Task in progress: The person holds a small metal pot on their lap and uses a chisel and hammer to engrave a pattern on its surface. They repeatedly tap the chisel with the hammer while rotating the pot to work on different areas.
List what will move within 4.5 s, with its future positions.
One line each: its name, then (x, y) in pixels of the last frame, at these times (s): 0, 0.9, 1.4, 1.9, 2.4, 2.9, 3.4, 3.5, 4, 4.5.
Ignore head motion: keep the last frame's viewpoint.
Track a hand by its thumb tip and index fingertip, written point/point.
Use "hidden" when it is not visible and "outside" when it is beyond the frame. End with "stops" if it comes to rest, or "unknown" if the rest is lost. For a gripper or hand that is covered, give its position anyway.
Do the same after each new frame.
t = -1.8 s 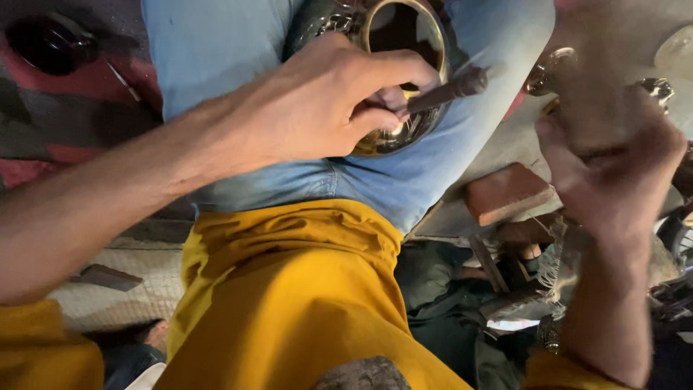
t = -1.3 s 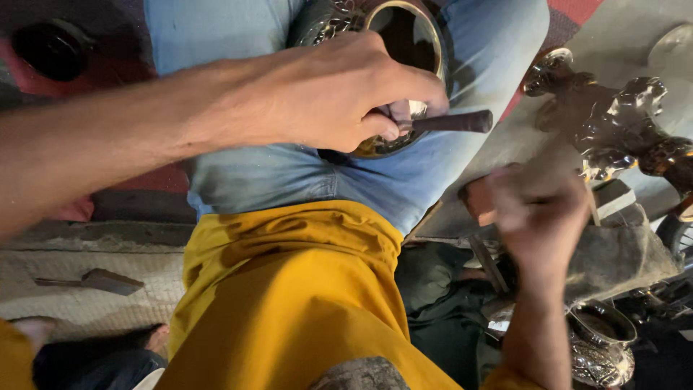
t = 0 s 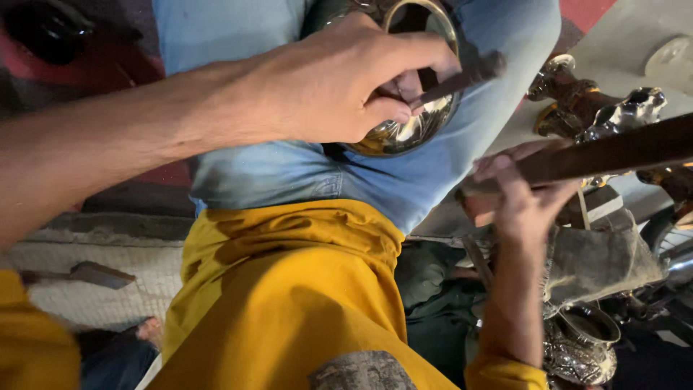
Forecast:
engraved metal pot: (390, 76) (383, 88) (377, 84) (385, 85) (384, 90) (377, 90) (369, 86) (369, 87) (358, 74) (351, 96)
metal chisel: (457, 83) (412, 89) (422, 113) (439, 156) (417, 192) (408, 206) (428, 116) (431, 120) (413, 110) (372, 107)
wooden hammer stick: (590, 157) (638, 72) (520, 87) (597, 188) (472, 216) (463, 210) (582, 177) (593, 117) (512, 95) (631, 84)
left hand: (411, 114)/(449, 76) (390, 125)/(402, 89) (394, 136)/(417, 101) (395, 159)/(434, 145) (422, 162)/(470, 160) (394, 152)/(447, 146) (385, 132)/(423, 102) (387, 135)/(427, 106) (380, 124)/(413, 96) (360, 144)/(363, 106)
right hand: (503, 164)/(522, 152) (557, 116)/(587, 94) (559, 137)/(585, 127) (514, 186)/(526, 188) (458, 201)/(461, 209) (436, 195)/(446, 207) (489, 166)/(516, 154) (512, 156)/(521, 153) (539, 125)/(554, 127) (557, 121)/(576, 114)

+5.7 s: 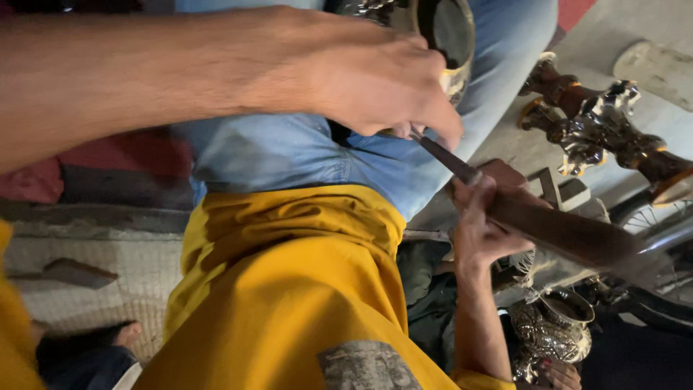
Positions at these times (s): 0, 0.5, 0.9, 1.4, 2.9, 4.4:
engraved metal pot: (406, 52) (408, 50) (404, 60) (390, 46) (401, 53) (411, 70)
metal chisel: (446, 158) (469, 87) (461, 103) (435, 96) (436, 131) (338, 68)
wooden hammer stick: (563, 233) (609, 127) (602, 125) (538, 81) (521, 145) outside
left hand: (405, 133)/(448, 142) (420, 106)/(463, 74) (419, 110)/(460, 87) (402, 105)/(439, 73) (403, 135)/(451, 115) (368, 90)/(357, 70)
right hand: (473, 176)/(497, 170) (509, 160)/(517, 156) (534, 140)/(543, 154) (570, 111)/(597, 125) (536, 156)/(555, 157) (576, 40)/outside

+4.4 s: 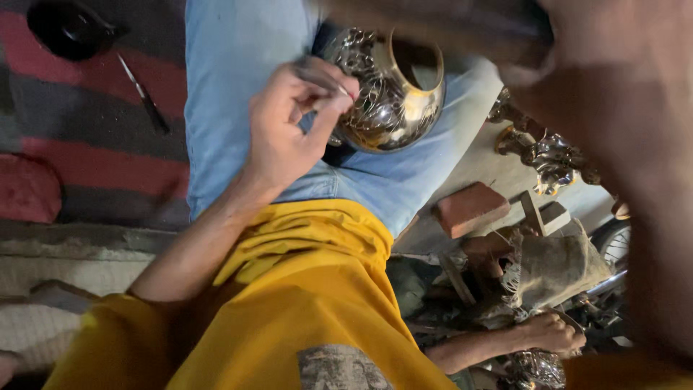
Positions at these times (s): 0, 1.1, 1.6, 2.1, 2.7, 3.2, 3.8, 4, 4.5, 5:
engraved metal pot: (381, 81) (449, 69) (453, 73) (446, 69) (445, 64) (467, 63) (451, 57) (448, 58) (437, 70) (432, 71)
metal chisel: (319, 79) (499, 24) (517, 85) (507, 110) (506, 86) (491, 49) (516, 85) (513, 81) (496, 123) (497, 113)
wooden hammer stick: (439, 24) (563, 69) (579, 103) (524, 142) (545, 101) (536, 53) (600, 73) (598, 84) (563, 167) (523, 142)
left hand: (345, 98)/(335, 81) (476, 71)/(499, 25) (477, 95)/(508, 79) (470, 99)/(488, 90) (465, 94)/(491, 80) (470, 81)/(490, 49) (476, 93)/(502, 78) (474, 95)/(495, 75) (466, 113)/(488, 104) (457, 105)/(482, 94)
right hand: (514, 57)/(523, 25) (496, 96)/(506, 94) (516, 131)/(522, 127) (481, 154)/(502, 151) (513, 135)/(524, 139) (549, 99)/(547, 95) (540, 110)/(551, 99) (543, 121)/(551, 115) (491, 161)/(502, 162) (491, 153)/(511, 152)

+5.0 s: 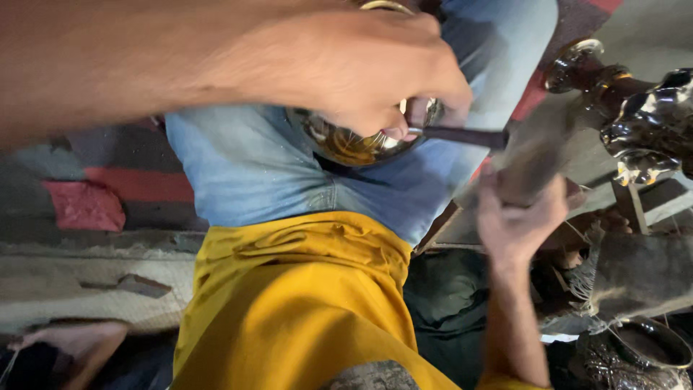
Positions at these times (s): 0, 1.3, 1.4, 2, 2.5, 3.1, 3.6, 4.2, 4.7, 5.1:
engraved metal pot: (363, 92) (366, 96) (357, 94) (360, 74) (352, 81) (345, 94) (343, 99) (341, 99) (331, 90) (323, 82)
metal chisel: (459, 135) (384, 79) (431, 93) (456, 125) (437, 168) (410, 106) (404, 115) (396, 133) (385, 146) (377, 12)
wooden hammer stick: (536, 152) (529, 34) (574, 54) (607, 138) (525, 189) (601, 72) (622, 93) (624, 120) (492, 134) (581, 168)
left hand: (402, 130)/(438, 111) (380, 118)/(380, 73) (389, 123)/(431, 84) (398, 138)/(441, 114) (406, 142)/(453, 131) (372, 140)/(403, 101) (360, 141)/(387, 106) (359, 157)/(386, 119) (353, 164)/(388, 132) (345, 84)/(372, 19)
right hand: (491, 168)/(517, 166) (519, 84)/(534, 83) (512, 112)/(530, 104) (510, 171)/(554, 147) (464, 188)/(485, 184) (531, 126)/(561, 125) (532, 150)/(551, 154) (533, 164)/(532, 166) (529, 162)/(552, 175) (488, 141)/(532, 127)

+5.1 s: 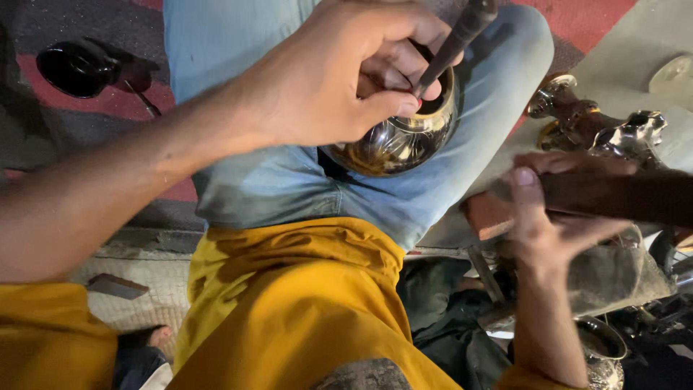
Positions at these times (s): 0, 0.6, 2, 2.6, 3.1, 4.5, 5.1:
engraved metal pot: (390, 103) (384, 75) (382, 58) (376, 40) (372, 44) (367, 66) (367, 91)
metal chisel: (455, 46) (467, 45) (439, 48) (457, 92) (425, 158) (411, 80) (353, 76)
wooden hammer stick: (606, 195) (609, 104) (639, 71) (624, 127) (529, 234) (520, 55) (484, 26)
left hand: (409, 106)/(450, 52) (412, 83)/(454, 47) (390, 87)/(421, 42) (401, 107)/(440, 84) (393, 120)/(442, 104) (374, 106)/(405, 70) (352, 119)/(349, 66)
right hand: (521, 164)/(562, 155) (563, 109)/(570, 106) (570, 88)/(575, 89) (540, 140)/(568, 126) (480, 185)/(511, 193) (564, 100)/(580, 89) (578, 67)/(576, 73)

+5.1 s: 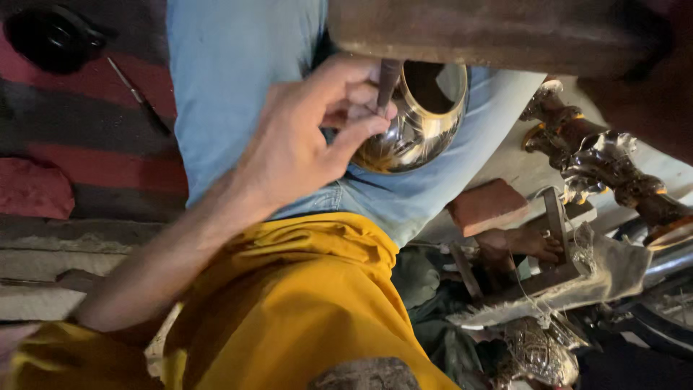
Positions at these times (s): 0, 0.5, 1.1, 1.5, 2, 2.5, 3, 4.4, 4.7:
engraved metal pot: (401, 97) (406, 107) (409, 98) (405, 100) (402, 106) (396, 106) (391, 108) (401, 115) (403, 116)
metal chisel: (388, 82) (360, 82) (453, 81) (470, 117) (468, 157) (457, 150) (430, 113) (456, 143) (457, 176)
wooden hammer stick: (493, 35) (444, 22) (674, 69) (643, 133) (535, 168) (607, 159) (638, 98) (615, 146) (582, 227)
left hand: (382, 124)/(386, 72) (379, 120)/(372, 85) (421, 124)/(452, 71) (422, 138)/(466, 104) (412, 156)/(460, 138) (408, 159)/(447, 137) (389, 143)/(416, 104) (412, 158)/(448, 133) (407, 172)/(447, 163)
right hand: (578, 80)/(576, 85) (571, 92)/(577, 93) (575, 113)/(595, 111) (569, 158)/(572, 161) (504, 209)/(521, 198) (524, 186)/(524, 207) (550, 119)/(565, 113) (550, 163)/(572, 155) (502, 207)/(519, 206)

